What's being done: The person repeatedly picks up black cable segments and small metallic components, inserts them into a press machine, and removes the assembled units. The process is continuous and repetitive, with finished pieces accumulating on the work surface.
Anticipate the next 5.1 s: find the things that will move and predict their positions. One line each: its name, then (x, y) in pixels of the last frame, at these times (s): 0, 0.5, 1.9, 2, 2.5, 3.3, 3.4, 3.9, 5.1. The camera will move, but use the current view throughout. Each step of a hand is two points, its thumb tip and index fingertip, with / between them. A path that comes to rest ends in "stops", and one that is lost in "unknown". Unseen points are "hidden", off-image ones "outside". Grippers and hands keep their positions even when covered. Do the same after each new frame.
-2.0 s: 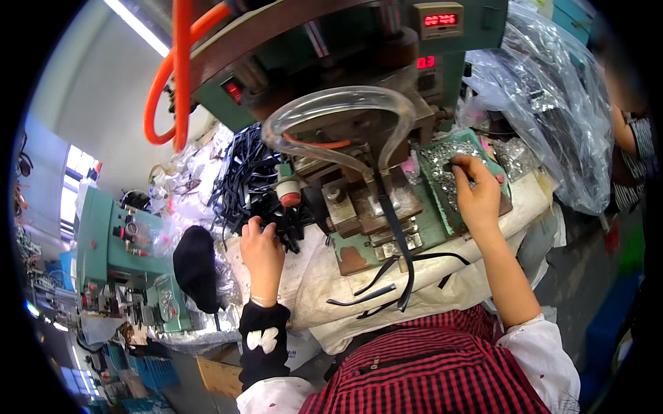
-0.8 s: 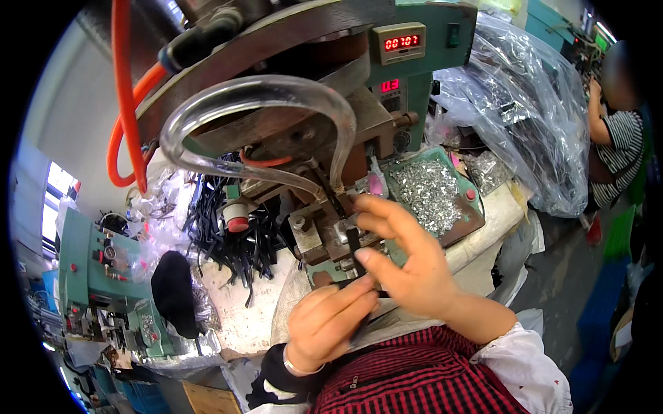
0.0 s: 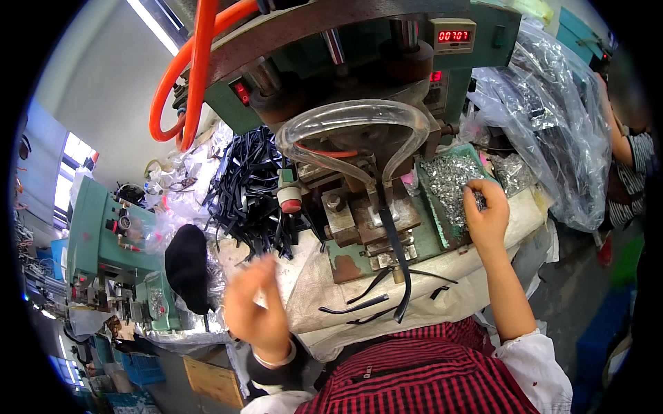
black plastic strip: hidden hidden (402, 257) (399, 256) (369, 292) stops
black plastic strip: hidden hidden hidden hidden hidden (264, 255) (303, 285) (280, 256) (387, 254)
left hand: (269, 268)/(267, 261) (264, 209)/(264, 201) (403, 257)/(406, 253) (402, 260)/(407, 253) (267, 227)/(262, 223) (261, 247)/(273, 243) (335, 280)/(340, 278) (300, 249)/(302, 246) (403, 251)/(404, 248)
right hand: (468, 192)/(471, 190) (478, 206)/(478, 200) (462, 199)/(466, 193) (461, 198)/(466, 192) (448, 190)/(455, 182) (470, 191)/(478, 198) (476, 195)/(484, 205) (440, 181)/(436, 171) (457, 196)/(463, 193)

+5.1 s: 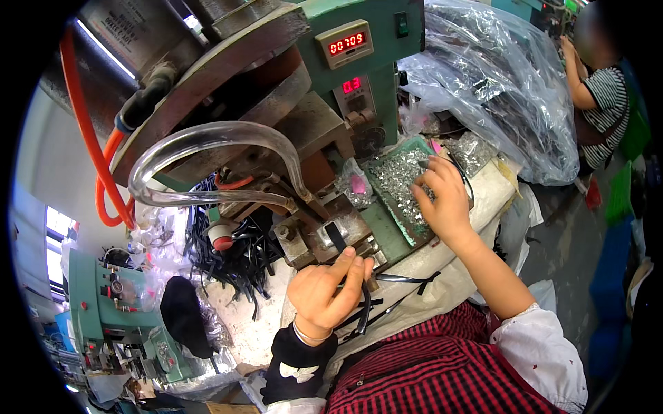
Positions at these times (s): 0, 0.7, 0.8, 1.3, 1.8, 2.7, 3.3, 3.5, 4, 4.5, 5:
black plastic strip: hidden hidden hidden hidden (244, 297) (357, 267) (357, 265) (357, 265) (357, 265) hidden hidden
black plastic strip: hidden hidden hidden hidden hidden hidden hidden hidden (247, 262) (352, 269) (353, 264)
left hand: (366, 260)/(362, 258) (229, 291)/(226, 290) (228, 284)/(225, 282) (254, 266)/(251, 262) (241, 281)/(239, 280) (370, 275)/(370, 266) (254, 263)/(252, 261) (256, 268)/(252, 265) (244, 270)/(246, 256) (367, 287)/(366, 280) (374, 273)/(371, 267)
right hand: (416, 191)/(422, 187) (435, 177)/(434, 168) (412, 172)/(411, 163) (410, 204)/(404, 196) (334, 220)/(334, 188) (402, 199)/(401, 192) (407, 184)/(407, 179) (428, 190)/(426, 182) (343, 217)/(346, 199) (401, 206)/(400, 187) (397, 187)/(399, 181)

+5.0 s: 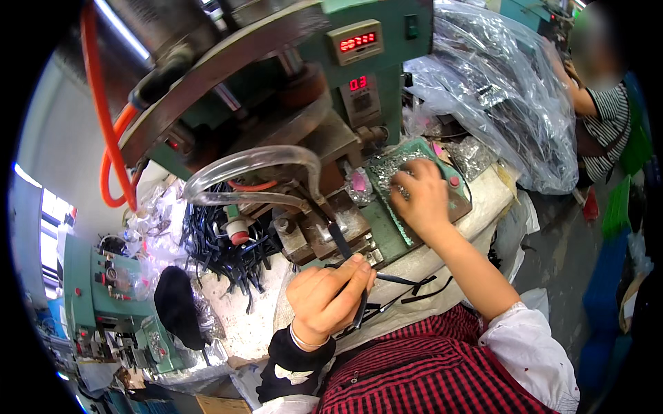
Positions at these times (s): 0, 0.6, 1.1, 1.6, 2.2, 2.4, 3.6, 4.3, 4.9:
black plastic strip: hidden hidden (250, 253) (218, 248) (354, 262) (356, 258) (361, 263) hidden hidden
black plastic strip: hidden hidden hidden hidden hidden hidden (254, 273) (323, 274) (353, 254)
left hand: (371, 270)/(369, 264) (235, 256)/(232, 250) (249, 257)/(246, 251) (202, 260)/(214, 242) (363, 264)/(362, 263) (364, 261)/(362, 262) (261, 271)/(258, 270) (341, 296)/(330, 292) (370, 267)/(365, 262)
right hand: (396, 188)/(398, 181) (411, 185)/(418, 178) (416, 179)/(413, 179) (332, 220)/(327, 214) (418, 190)/(423, 184) (408, 197)/(411, 190) (400, 214)/(395, 206) (357, 230)/(351, 195) (416, 186)/(421, 177)

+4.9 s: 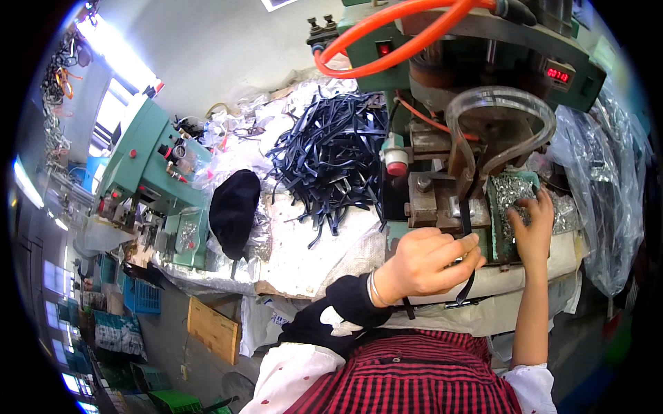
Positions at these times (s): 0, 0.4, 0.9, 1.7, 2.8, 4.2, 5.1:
black plastic strip: hidden hidden hidden (409, 254) (448, 254) hidden hidden
black plastic strip: hidden hidden hidden hidden hidden (409, 248) (471, 250)
left hand: (471, 259)/(475, 252) (314, 246)/(316, 232) (325, 205)/(328, 198) (422, 293)/(431, 282) (333, 220)/(337, 211) (426, 230)/(426, 224) (392, 262)/(400, 256)
right hand: (515, 212)/(522, 206) (521, 210)/(525, 207) (534, 222)/(539, 216) (466, 219)/(474, 187) (520, 211)/(525, 208) (482, 215)/(489, 186) (520, 204)/(521, 198)

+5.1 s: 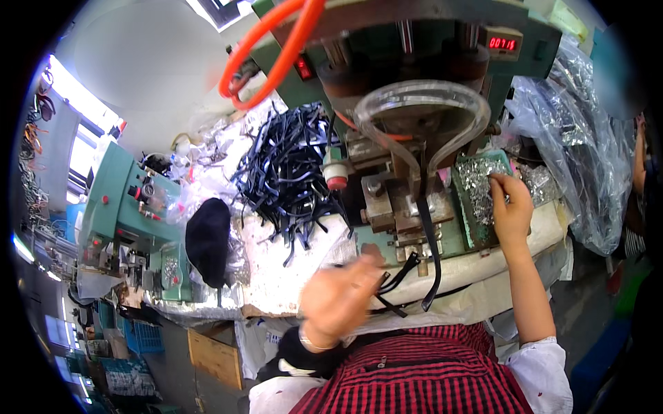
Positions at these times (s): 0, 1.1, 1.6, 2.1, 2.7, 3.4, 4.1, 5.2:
black plastic strip: hidden hidden hidden hidden hidden (306, 216) (426, 245) (422, 249)
left hand: (357, 270)/(362, 264) (307, 194)/(306, 188) (423, 276)/(437, 268) (432, 265)/(439, 259) (304, 219)/(314, 209) (315, 219)/(315, 214) (437, 259)/(437, 253) (304, 222)/(303, 221)
right hand: (491, 185)/(491, 179) (424, 196)/(431, 175) (481, 210)/(487, 192) (490, 192)/(495, 189) (477, 184)/(478, 176) (426, 194)/(434, 173) (489, 204)/(493, 194) (505, 198)/(506, 195)

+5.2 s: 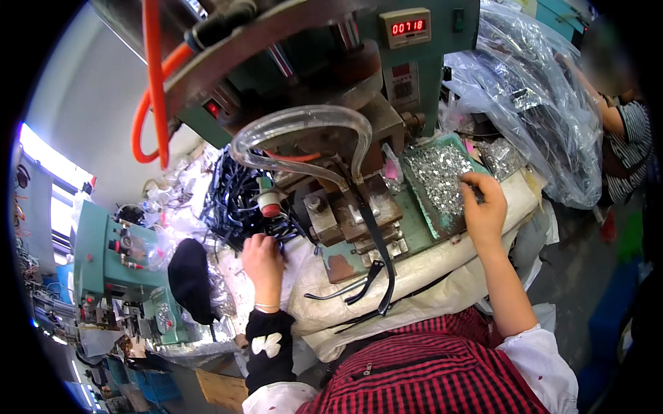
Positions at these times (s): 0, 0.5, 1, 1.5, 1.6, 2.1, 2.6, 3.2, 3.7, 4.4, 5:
black plastic strip: hidden (284, 257) (289, 270) (382, 249) (380, 248) (388, 248) (388, 248) hidden hidden hidden hidden
black plastic strip: hidden hidden hidden hidden hidden hidden hidden (237, 264) (380, 243) (391, 248) (391, 248)
left hand: (275, 244)/(273, 243) (288, 255)/(288, 246) (310, 243)/(310, 239) (388, 255)/(391, 249) (391, 269)/(395, 256) (266, 244)/(268, 245) (263, 236)/(257, 227) (235, 251)/(250, 246) (391, 248)/(392, 246) (276, 240)/(275, 236) (246, 238)/(237, 227)
right hand: (467, 182)/(467, 179) (373, 199)/(377, 175) (374, 216)/(371, 170) (446, 187)/(449, 179) (453, 183)/(456, 176) (463, 176)/(461, 168) (419, 194)/(412, 178) (367, 218)/(365, 172) (451, 175)/(457, 171) (451, 163)/(453, 151) (412, 196)/(410, 185)

